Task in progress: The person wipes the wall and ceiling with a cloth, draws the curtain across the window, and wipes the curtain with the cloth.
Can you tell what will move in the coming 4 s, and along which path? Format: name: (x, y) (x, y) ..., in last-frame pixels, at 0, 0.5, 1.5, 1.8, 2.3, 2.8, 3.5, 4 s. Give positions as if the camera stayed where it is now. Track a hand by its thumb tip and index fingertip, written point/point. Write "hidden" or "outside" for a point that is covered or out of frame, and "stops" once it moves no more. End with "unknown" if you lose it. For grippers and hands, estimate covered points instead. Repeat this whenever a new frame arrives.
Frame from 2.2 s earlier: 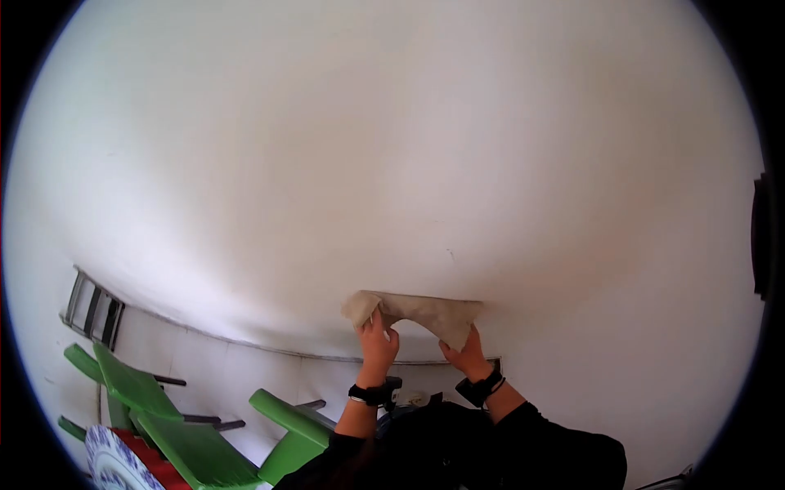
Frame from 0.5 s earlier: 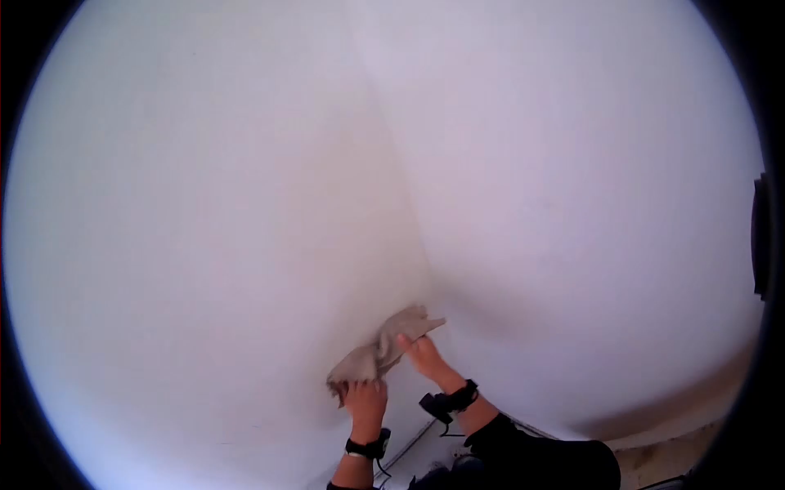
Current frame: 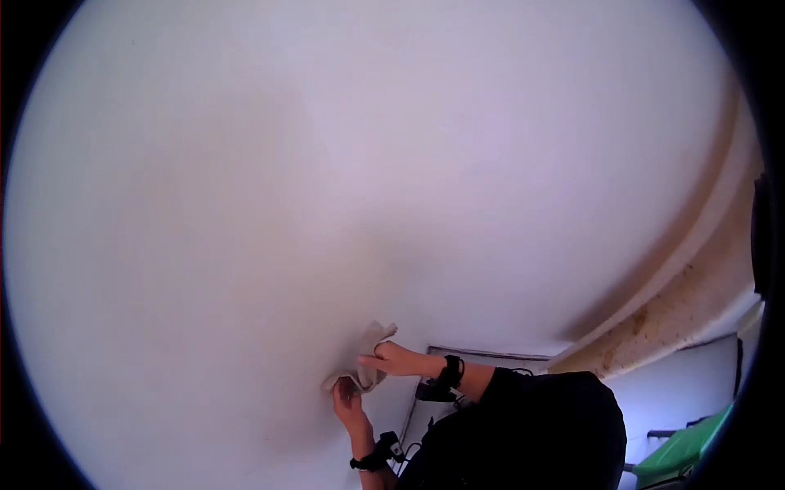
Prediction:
grey-beige cleaning cloth: (365, 355) (407, 326) (610, 181) (627, 184) (616, 166) (610, 163) (597, 205) (597, 195)
left hand: (357, 392)/(339, 378) (378, 337)/(398, 337) (567, 183)/(567, 167) (609, 212)/(614, 198) (597, 187)/(597, 180) (590, 191)/(591, 175) (583, 235)/(598, 212) (577, 221)/(590, 202)
right hand: (361, 361)/(374, 367) (393, 338)/(391, 334) (631, 200)/(645, 184) (648, 206)/(664, 186) (643, 169)/(645, 158) (643, 176)/(640, 159) (619, 233)/(613, 216) (614, 236)/(613, 216)

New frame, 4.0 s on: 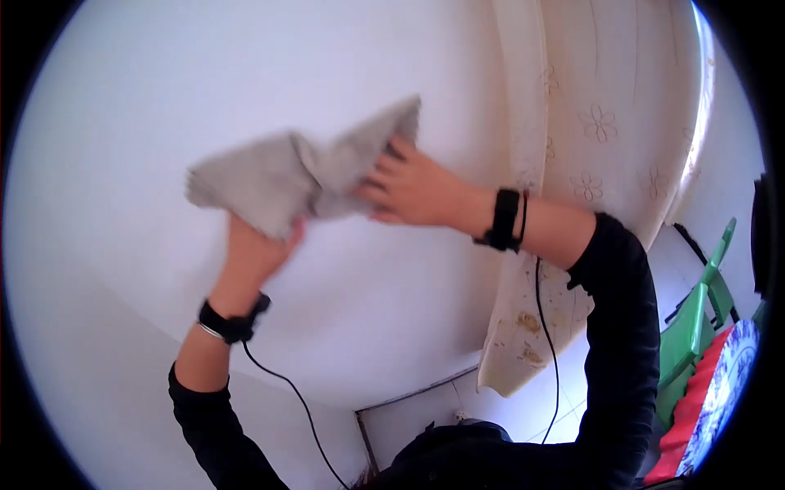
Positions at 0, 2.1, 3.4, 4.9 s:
grey-beige cleaning cloth: (307, 171) (514, 299) (426, 145) (437, 136)
cream floral curtain: (589, 159) (548, 113) (488, 98) (509, 98)
left hand: (295, 221)/(297, 186) (473, 281)/(473, 254) (365, 178)/(372, 155) (382, 127)/(389, 125)
right hand: (376, 216)/(353, 188) (508, 260)/(504, 245) (468, 150)/(467, 138) (457, 104)/(457, 101)

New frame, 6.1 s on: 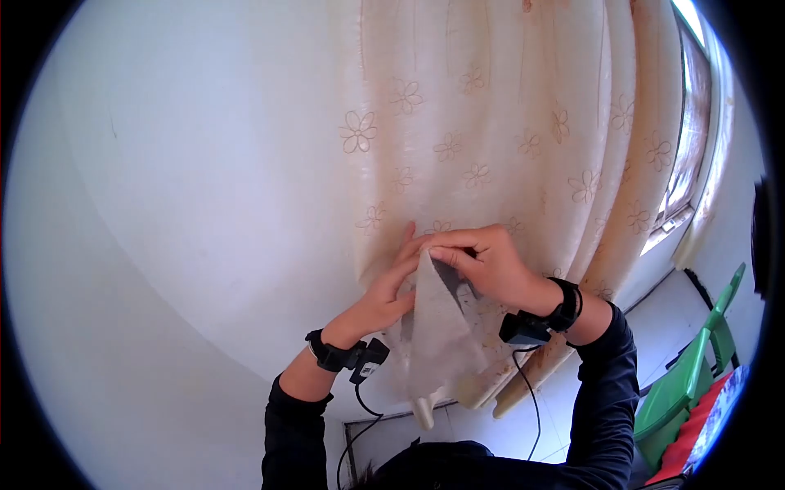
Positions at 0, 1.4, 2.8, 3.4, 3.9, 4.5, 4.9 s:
grey-beige cleaning cloth: (435, 325) (384, 268) (366, 177) (357, 67) (365, 66) (407, 269) (420, 191)
cream floral curtain: (503, 171) (503, 171) (486, 215) (466, 208) (461, 208) (492, 214) (503, 239)
left hand: (426, 294)/(436, 246) (369, 238)/(373, 225) (375, 185)/(384, 147) (359, 45)/(354, 3) (355, 54)/(361, 2) (403, 297)/(415, 265) (413, 215)/(430, 174)
right hand: (437, 259)/(427, 256) (382, 307)/(401, 262) (407, 197)/(395, 146) (386, 34)/outside (389, 45)/outside (441, 280)/(431, 247) (453, 213)/(453, 158)

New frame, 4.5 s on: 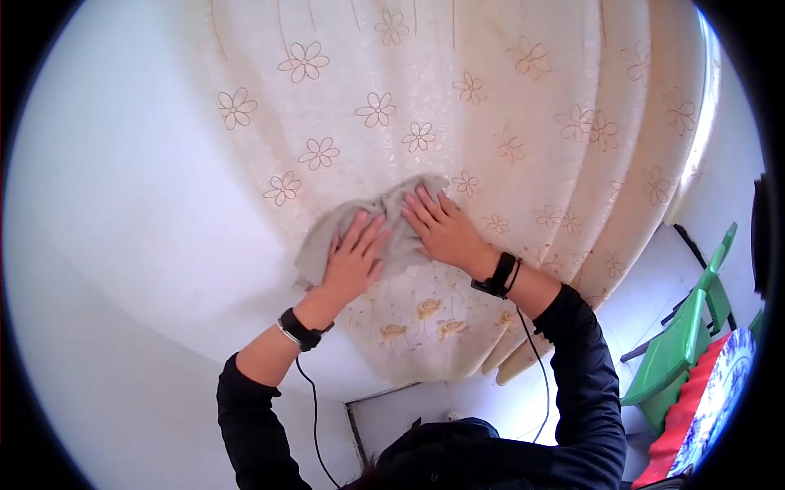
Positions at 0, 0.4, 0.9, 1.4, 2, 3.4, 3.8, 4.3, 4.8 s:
grey-beige cleaning cloth: (378, 229) (379, 136) (402, 258) (408, 243) (422, 261) (375, 285) (362, 261) (358, 226) (393, 273)
cream floral curtain: (466, 159) (479, 178) (471, 174) (474, 153) (467, 146) (467, 166) (465, 169) (472, 198) (470, 195)
left hand: (377, 260)/(386, 224) (372, 163)/(386, 113) (402, 281)/(409, 254) (416, 265)/(424, 232) (407, 273)/(409, 251) (357, 297)/(348, 278) (352, 295)/(338, 266) (351, 280)/(321, 241) (388, 306)/(376, 275)
right hand: (417, 238)/(401, 201) (421, 159)/(413, 95) (441, 261)/(446, 225) (439, 266)/(452, 223) (440, 282)/(455, 242) (399, 296)/(404, 256) (379, 278)/(380, 240) (379, 250)/(387, 195) (408, 290)/(415, 249)

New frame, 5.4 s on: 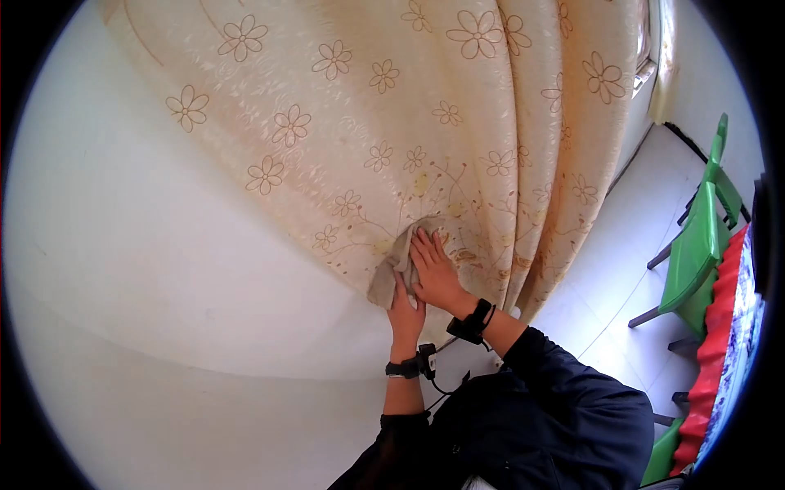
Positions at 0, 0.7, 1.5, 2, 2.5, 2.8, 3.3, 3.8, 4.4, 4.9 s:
grey-beige cleaning cloth: (402, 260) (394, 238) (346, 219) (332, 53) (307, 41) (176, 109) (325, 8) (272, 115) (193, 258) (262, 243)
cream floral curtain: (423, 129) (415, 110) (435, 101) (455, 44) (467, 51) (461, 72) (545, 22) (512, 63) (512, 63) (491, 159)
left hand: (419, 291)/(394, 268) (403, 291)/(378, 264) (363, 261)/(327, 237) (350, 95)/(290, 48) (316, 79)/(255, 24) (179, 134)/(126, 119) (349, 46)/outside (277, 155)/(229, 118) (203, 283)/(164, 279) (300, 267)/(243, 247)
right hand: (418, 279)/(411, 243) (399, 253)/(389, 216) (356, 229)/(348, 190) (377, 73)/(375, 4) (331, 65)/outside (203, 146)/(172, 83) (373, 28)/outside (306, 137)/(290, 75) (221, 252)/(181, 241) (322, 233)/(289, 187)

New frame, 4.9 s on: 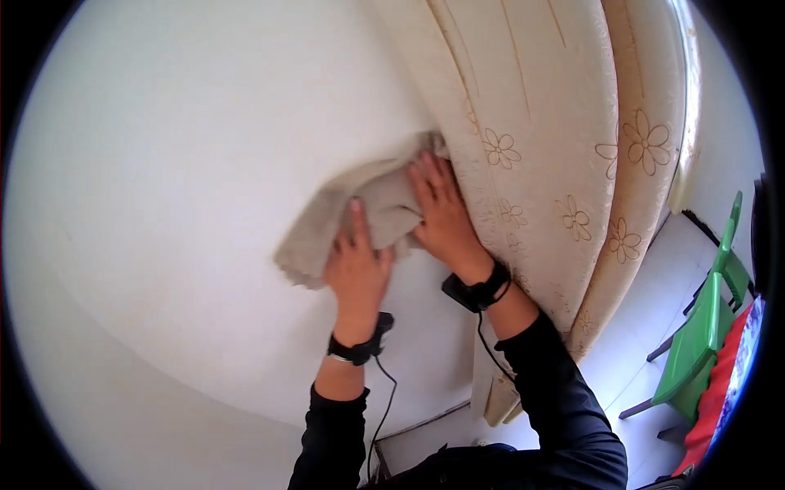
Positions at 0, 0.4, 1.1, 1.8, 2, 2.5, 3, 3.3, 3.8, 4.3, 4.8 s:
grey-beige cleaning cloth: (364, 206) (476, 243) (296, 323) (403, 248) (586, 141) (671, 60) (453, 96) (444, 152) (447, 117) (424, 224) (431, 243)
cream floral curtain: (558, 171) (590, 158) (587, 203) (594, 147) (610, 84) (660, 132) stops
left hand: (384, 241)/(352, 199) (478, 268)/(476, 242) (306, 332)/(277, 321) (393, 294)/(351, 256) (617, 226)/(606, 130) (685, 104)/(658, 50) (448, 161)/(396, 125) (430, 170)/(398, 148) (437, 153)/(409, 127) (426, 245)/(406, 227) (432, 261)/(414, 238)
right hand: (413, 217)/(410, 166) (487, 241)/(501, 215) (324, 329)/(303, 312) (436, 262)/(440, 215) (625, 199)/(632, 116) (673, 69)/(675, 42) (510, 134)/(501, 66) (481, 177)/(461, 139) (480, 134)/(465, 92) (466, 233)/(443, 224) (471, 255)/(454, 243)

